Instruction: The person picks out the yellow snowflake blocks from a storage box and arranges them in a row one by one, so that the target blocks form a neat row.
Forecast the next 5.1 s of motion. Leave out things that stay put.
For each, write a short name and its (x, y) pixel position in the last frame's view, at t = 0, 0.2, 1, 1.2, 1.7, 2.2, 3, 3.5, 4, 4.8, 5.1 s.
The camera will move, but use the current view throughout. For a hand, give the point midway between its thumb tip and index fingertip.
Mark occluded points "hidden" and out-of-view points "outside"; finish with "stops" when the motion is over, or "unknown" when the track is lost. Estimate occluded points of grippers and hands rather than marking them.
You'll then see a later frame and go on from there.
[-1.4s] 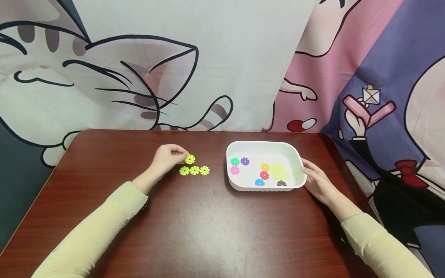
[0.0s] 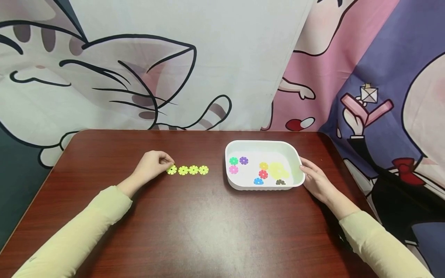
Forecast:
left hand: (171, 164) (171, 165) (171, 167) (171, 167) (173, 163) (188, 156) (229, 148) (250, 152) (266, 158) (278, 169) (278, 171)

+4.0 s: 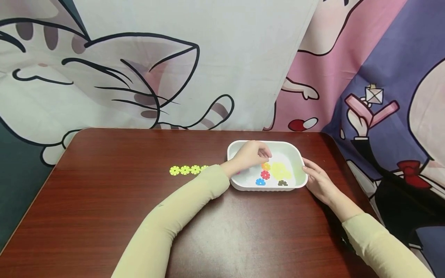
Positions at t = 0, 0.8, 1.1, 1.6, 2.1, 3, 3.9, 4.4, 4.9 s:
left hand: (269, 158) (281, 169) (280, 172) (282, 175) (281, 175) (281, 176) (281, 177) (281, 172) (282, 165)

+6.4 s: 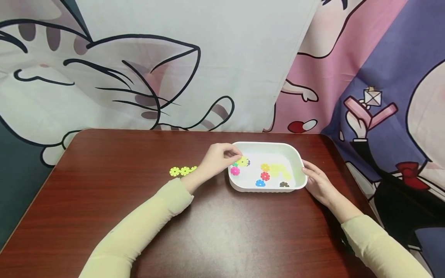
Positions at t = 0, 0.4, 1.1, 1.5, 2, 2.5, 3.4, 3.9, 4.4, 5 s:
yellow snowflake block: (243, 161) (227, 160) (199, 164) (183, 165) (170, 168) (163, 170) stops
left hand: (241, 157) (225, 155) (196, 160) (179, 162) (166, 164) (160, 166) (161, 167) (161, 168) (161, 164) (186, 152)

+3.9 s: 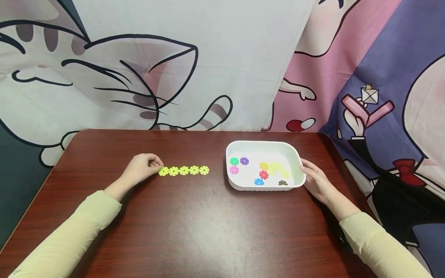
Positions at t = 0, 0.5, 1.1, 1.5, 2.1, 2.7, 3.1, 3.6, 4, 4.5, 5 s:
left hand: (160, 168) (160, 163) (185, 151) (208, 144) (238, 146) (256, 152) (264, 158) (273, 164) stops

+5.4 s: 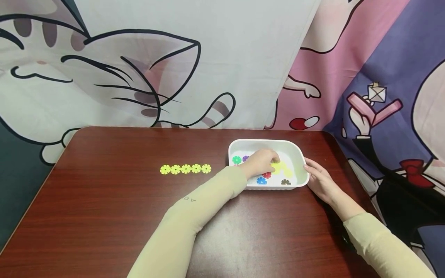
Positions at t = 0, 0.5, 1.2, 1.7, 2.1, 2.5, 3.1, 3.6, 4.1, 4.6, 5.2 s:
yellow snowflake block: (276, 167) (276, 167) (277, 167) (278, 164) (278, 162) (276, 164) (256, 159) (230, 155) (205, 155) (186, 158) (165, 163)
left hand: (277, 166) (277, 167) (277, 167) (279, 162) (279, 159) (274, 160) (256, 156) (228, 152) (202, 153) (182, 156) (162, 162)

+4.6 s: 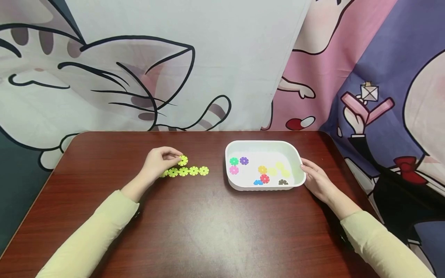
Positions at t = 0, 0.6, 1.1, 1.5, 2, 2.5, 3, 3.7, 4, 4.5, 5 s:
yellow snowflake block: (183, 161) (162, 166) (154, 169) (152, 171) stops
left hand: (179, 158) (159, 164) (150, 167) (148, 169) (149, 169) (149, 169) (149, 169) (150, 165) (158, 162) (175, 160) (194, 157)

